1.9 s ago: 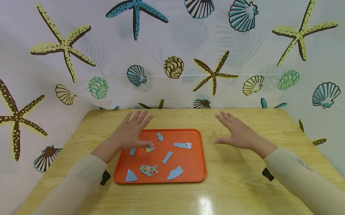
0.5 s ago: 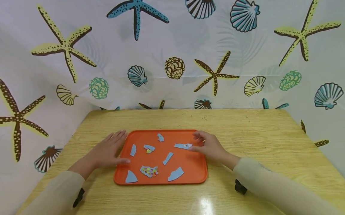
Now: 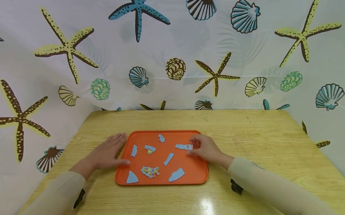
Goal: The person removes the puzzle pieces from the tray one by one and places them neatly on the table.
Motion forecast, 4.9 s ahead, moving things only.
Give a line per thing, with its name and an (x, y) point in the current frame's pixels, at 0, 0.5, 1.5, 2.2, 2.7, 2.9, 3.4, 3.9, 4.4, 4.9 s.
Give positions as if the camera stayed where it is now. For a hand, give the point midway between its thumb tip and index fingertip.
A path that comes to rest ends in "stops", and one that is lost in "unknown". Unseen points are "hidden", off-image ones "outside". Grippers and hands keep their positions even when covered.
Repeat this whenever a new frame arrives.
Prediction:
long light blue puzzle piece with a small pink mark: (184, 147) (184, 147) (185, 147) (186, 141) (192, 132) (196, 129) (210, 118) stops
right hand: (177, 143) (178, 143) (179, 144) (180, 140) (186, 132) (189, 128) (200, 120) (201, 118) stops

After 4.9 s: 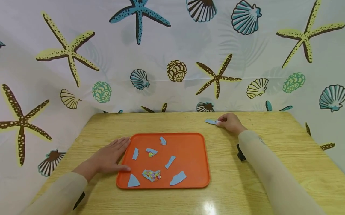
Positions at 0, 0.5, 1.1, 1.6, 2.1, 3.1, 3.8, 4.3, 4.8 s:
right hand: (204, 121) (204, 122) (205, 122) (205, 120) (201, 119) (182, 134) (171, 159) (170, 167) (170, 170)

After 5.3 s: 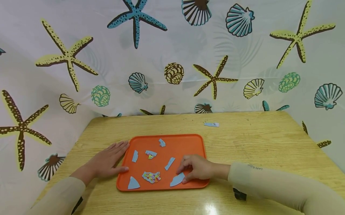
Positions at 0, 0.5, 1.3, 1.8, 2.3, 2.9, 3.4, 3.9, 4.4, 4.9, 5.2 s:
wide curved light blue puzzle piece: (178, 179) (177, 179) (178, 172) (185, 160) (198, 145) (211, 133) stops
right hand: (170, 171) (170, 171) (172, 164) (178, 154) (190, 141) (200, 131) stops

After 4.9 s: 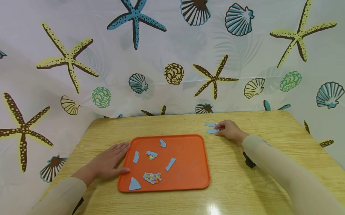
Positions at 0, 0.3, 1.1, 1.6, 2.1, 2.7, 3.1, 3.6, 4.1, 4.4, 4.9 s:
right hand: (202, 129) (202, 129) (202, 128) (199, 127) (186, 135) (171, 152) (165, 154) stops

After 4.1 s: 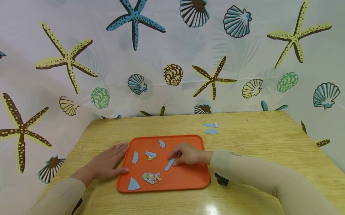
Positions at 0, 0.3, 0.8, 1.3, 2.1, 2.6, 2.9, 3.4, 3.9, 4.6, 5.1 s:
narrow light blue puzzle strip: (170, 164) (170, 165) (170, 164) (169, 163) (176, 154) (187, 145) (195, 140) (207, 138) (212, 138) stops
right hand: (162, 156) (162, 157) (164, 156) (163, 155) (170, 149) (180, 141) (187, 137) (197, 135) (202, 134) stops

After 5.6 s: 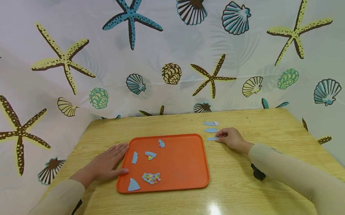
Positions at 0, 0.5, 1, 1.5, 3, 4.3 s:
right hand: (203, 135) (202, 134) (201, 129) (187, 136) (149, 169) (148, 172)

